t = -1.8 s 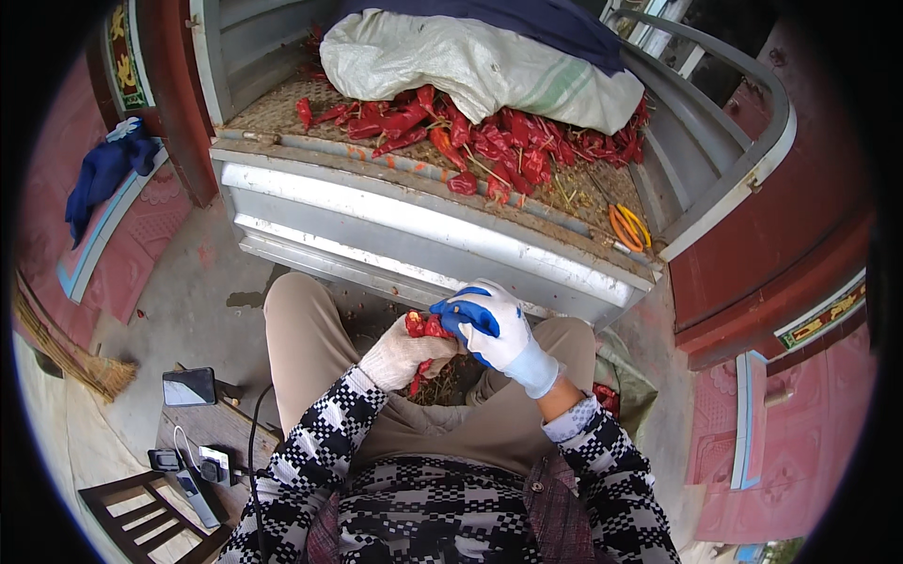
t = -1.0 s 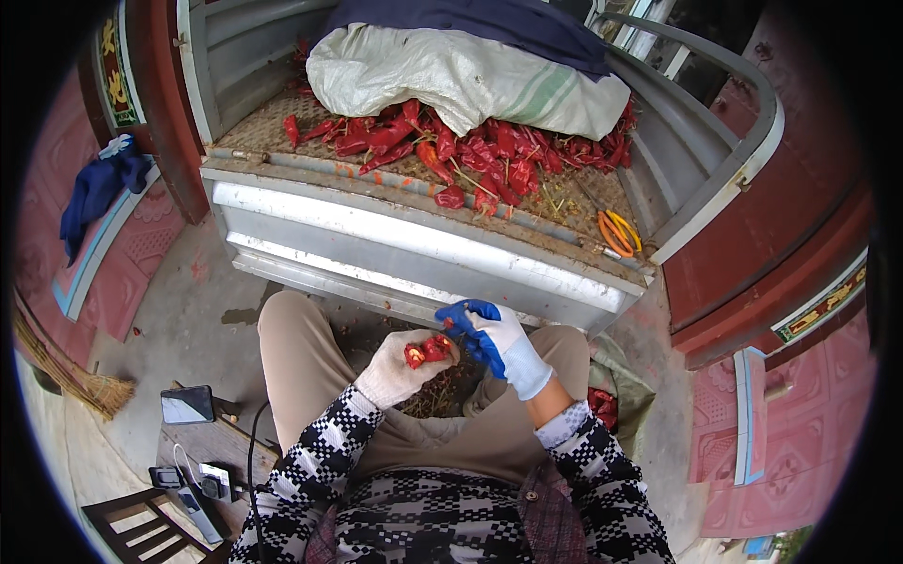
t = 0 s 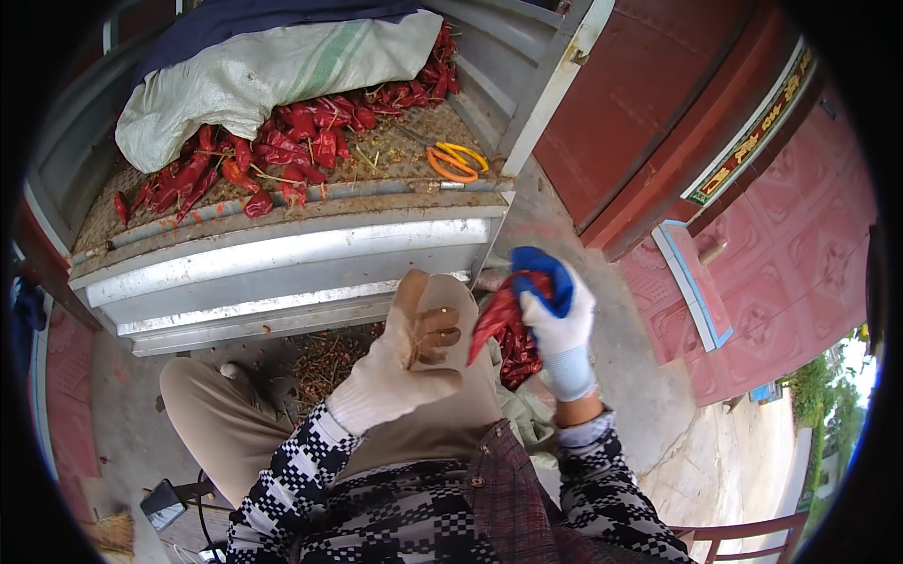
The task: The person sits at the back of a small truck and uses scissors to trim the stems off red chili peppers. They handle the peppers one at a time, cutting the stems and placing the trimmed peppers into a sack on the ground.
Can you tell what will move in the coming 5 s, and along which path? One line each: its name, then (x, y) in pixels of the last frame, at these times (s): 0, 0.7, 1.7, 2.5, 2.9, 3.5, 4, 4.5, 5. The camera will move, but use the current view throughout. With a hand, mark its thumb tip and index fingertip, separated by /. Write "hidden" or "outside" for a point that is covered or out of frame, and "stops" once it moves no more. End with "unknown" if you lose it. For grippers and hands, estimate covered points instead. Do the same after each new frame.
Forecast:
scissors with orange and yellow handles: (443, 155) (443, 155) (443, 155) (443, 155) (443, 155) (444, 153) (465, 173) (387, 378) (386, 387)
stubby dark red chili pepper: (258, 204) (259, 203) hidden (282, 342) (286, 334) (296, 334) (298, 339) (286, 345) (295, 345)
left hand: (446, 379)/(414, 276) (308, 344)/(293, 310) (269, 332)/(300, 298) (307, 365)/(296, 292) (295, 344)/(306, 306) (303, 342)/(318, 324) (300, 337)/(321, 323) (282, 342)/(309, 324) (295, 346)/(318, 325)
right hand: (517, 294)/(521, 260) (290, 221)/(274, 182) (311, 352)/(288, 325) (322, 353)/(295, 319) (325, 352)/(305, 326) (462, 169)/(472, 148) (482, 192)/(492, 185) (416, 422)/(402, 412) (410, 381)/(417, 436)

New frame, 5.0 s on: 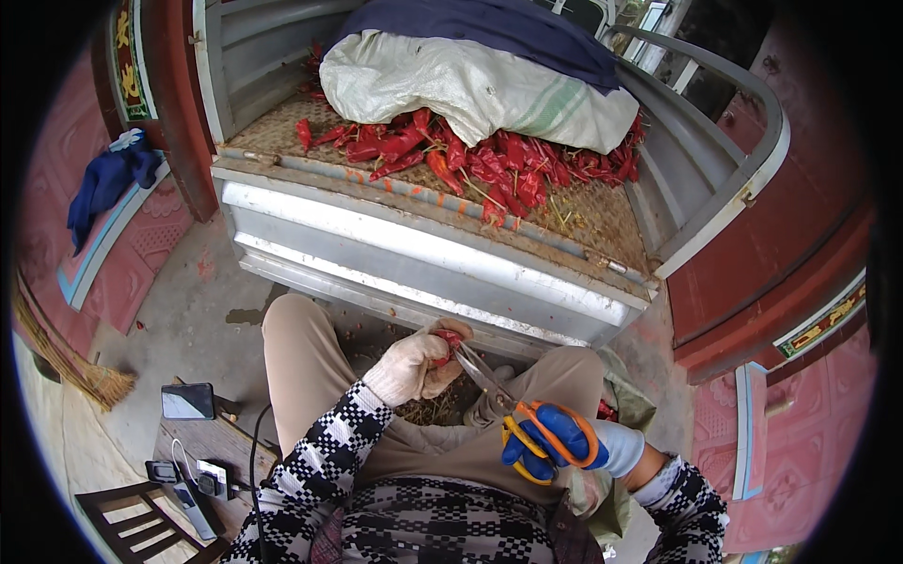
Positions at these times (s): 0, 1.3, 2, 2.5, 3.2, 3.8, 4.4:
scissors with orange and yellow handles: (516, 413) (504, 402) (504, 405) (517, 406) (528, 399) (500, 399) (491, 399)
stubby dark red chili pepper: (447, 344) (445, 335) (431, 325) (444, 336) (444, 353) (438, 339) (430, 337)
left hand: (443, 345)/(469, 336) (441, 345)/(441, 362) (424, 318)/(446, 334) (437, 343)/(430, 362) (441, 344)/(428, 372) (432, 334)/(418, 365) (424, 330)/(437, 320)
right hand: (541, 416)/(515, 463) (536, 389)/(518, 442) (541, 394)/(499, 443) (536, 416)/(512, 447) (534, 401)/(530, 441) (531, 381)/(519, 431) (528, 390)/(483, 446)

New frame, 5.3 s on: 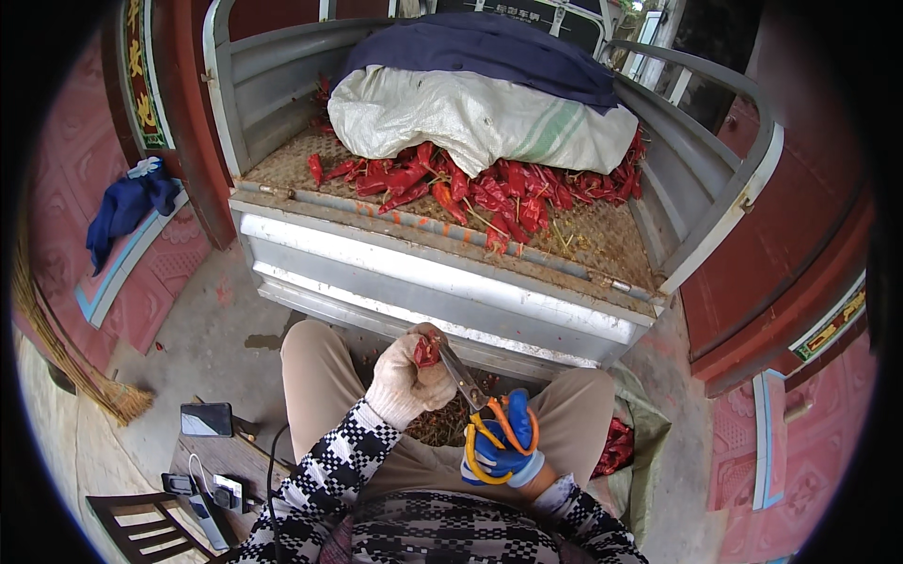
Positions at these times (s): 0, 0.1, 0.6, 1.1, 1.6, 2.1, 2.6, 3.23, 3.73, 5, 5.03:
scissors with orange and yellow handles: (484, 412) (478, 411) (480, 410) (491, 387) (499, 386) (494, 401) (570, 345) (621, 263) stops
short red chili pepper: (497, 235) (497, 235) (497, 235) (497, 235) (497, 235) (497, 235) (497, 235) (497, 235) (488, 252) (441, 369) (441, 370)
left hand: (424, 340)/(429, 352) (417, 337)/(423, 351) (412, 338)/(422, 354) (425, 352)/(431, 344) (426, 359)/(432, 353) (433, 358)/(437, 361) (431, 360)/(432, 351) (431, 362)/(442, 347) (421, 360)/(429, 345) (465, 386)/(464, 360) (465, 387)/(465, 361)
right hand: (524, 394)/(509, 450) (522, 393)/(503, 453) (531, 414)/(483, 453) (484, 434)/(517, 376) (500, 425)/(521, 374) (494, 423)/(507, 399) (568, 353)/(586, 347) (534, 264)/(554, 234) (509, 271)/(520, 257) (465, 378)/(473, 363) (465, 378)/(474, 365)

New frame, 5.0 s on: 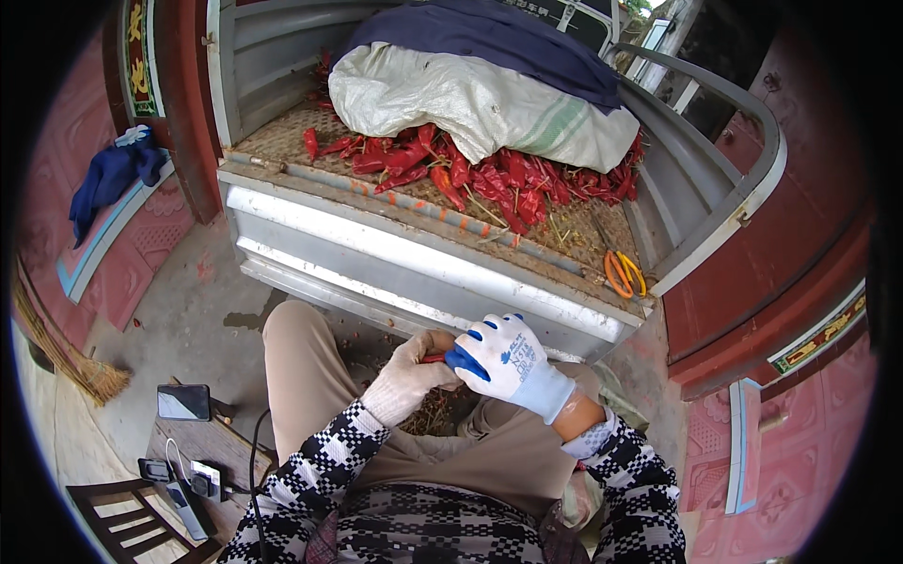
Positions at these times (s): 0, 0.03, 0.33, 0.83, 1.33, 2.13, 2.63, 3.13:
short red chili pepper: (436, 358) (436, 359) (443, 357) (453, 345) (447, 351) (420, 336) (413, 338) (411, 345)
red chili pepper: (515, 221) (515, 221) (515, 221) (515, 221) (515, 221) (521, 225) (441, 335) (434, 345)
left hand: (456, 376)/(456, 349) (457, 378)/(456, 351) (461, 371)/(458, 348) (458, 358)/(463, 336) (456, 367)/(460, 347) (430, 346)/(441, 331) (438, 346)/(431, 329) (434, 359)/(442, 335)
right hand: (457, 368)/(465, 354) (457, 368)/(466, 355) (459, 352)/(460, 350) (476, 331)/(470, 341) (495, 308)/(497, 317) (530, 255)/(531, 247) (450, 383)/(456, 363) (455, 368)/(449, 334)

